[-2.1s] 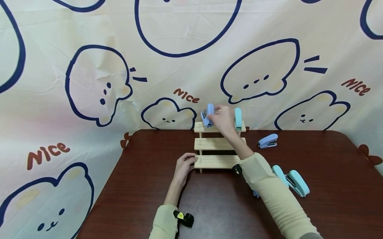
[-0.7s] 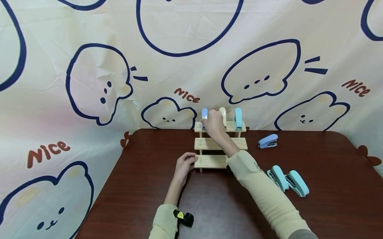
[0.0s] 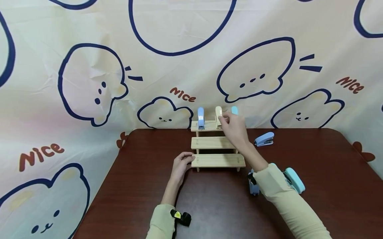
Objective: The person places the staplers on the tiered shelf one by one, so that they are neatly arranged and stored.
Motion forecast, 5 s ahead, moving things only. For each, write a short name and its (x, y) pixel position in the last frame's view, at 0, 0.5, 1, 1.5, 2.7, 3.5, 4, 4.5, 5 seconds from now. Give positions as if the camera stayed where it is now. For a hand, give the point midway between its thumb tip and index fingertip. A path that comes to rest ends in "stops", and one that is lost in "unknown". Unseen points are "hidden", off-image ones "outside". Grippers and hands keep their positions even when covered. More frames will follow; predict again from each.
mint green stapler: (294, 181) (294, 181) (294, 181) (294, 181) (298, 180) (297, 173) (299, 167) (297, 155) (289, 148)
right hand: (215, 117) (242, 122) (262, 132) (276, 145) (286, 173) (287, 166) (292, 158) (292, 146) (285, 137)

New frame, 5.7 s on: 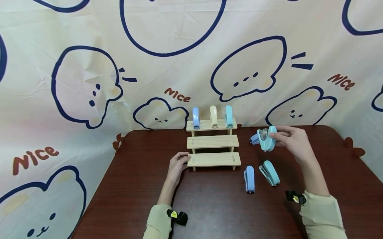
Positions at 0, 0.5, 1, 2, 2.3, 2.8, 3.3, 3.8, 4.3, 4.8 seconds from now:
mint green stapler: (267, 139) (258, 135) (251, 134) (244, 136) (244, 137) (242, 138) (241, 138) (241, 138) stops
right hand: (268, 129) (259, 125) (253, 124) (243, 127) (243, 128) (241, 129) (239, 129) (238, 130) (236, 131) (235, 132)

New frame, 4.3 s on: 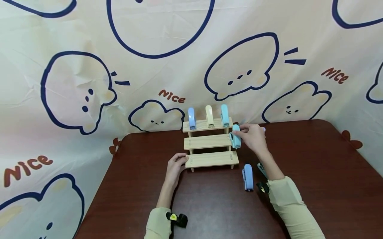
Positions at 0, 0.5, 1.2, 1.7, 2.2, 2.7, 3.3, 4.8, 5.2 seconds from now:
right hand: (232, 130) (231, 131) (230, 130) (235, 128) (257, 128) (266, 133) (266, 141) (261, 156) (260, 162)

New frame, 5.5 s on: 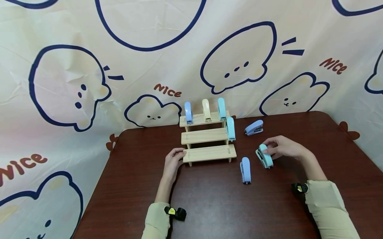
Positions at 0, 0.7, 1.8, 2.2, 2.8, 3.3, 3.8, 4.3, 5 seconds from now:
mint green stapler: (264, 156) (265, 154) (265, 150) (264, 150) (266, 146) (266, 138) (265, 130) (267, 126) (267, 121)
right hand: (257, 150) (258, 149) (259, 147) (260, 146) (263, 141) (265, 132) (265, 123) (268, 119) (268, 114)

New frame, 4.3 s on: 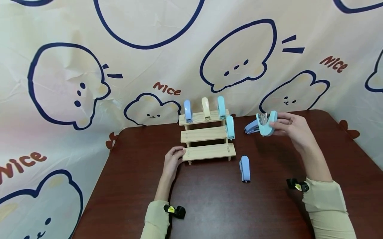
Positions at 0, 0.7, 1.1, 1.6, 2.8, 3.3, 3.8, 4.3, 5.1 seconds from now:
mint green stapler: (266, 124) (266, 119) (265, 117) (261, 113) (234, 116) (227, 118) (223, 119) (220, 121) (217, 125)
right hand: (267, 118) (267, 113) (266, 111) (263, 107) (234, 110) (227, 113) (222, 114) (220, 116) (215, 120)

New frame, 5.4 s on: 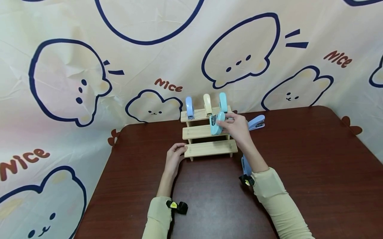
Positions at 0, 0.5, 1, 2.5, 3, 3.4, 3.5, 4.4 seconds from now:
right hand: (215, 119) (214, 120) (212, 122) (206, 122) (207, 122) (229, 114) (236, 110) (247, 125)

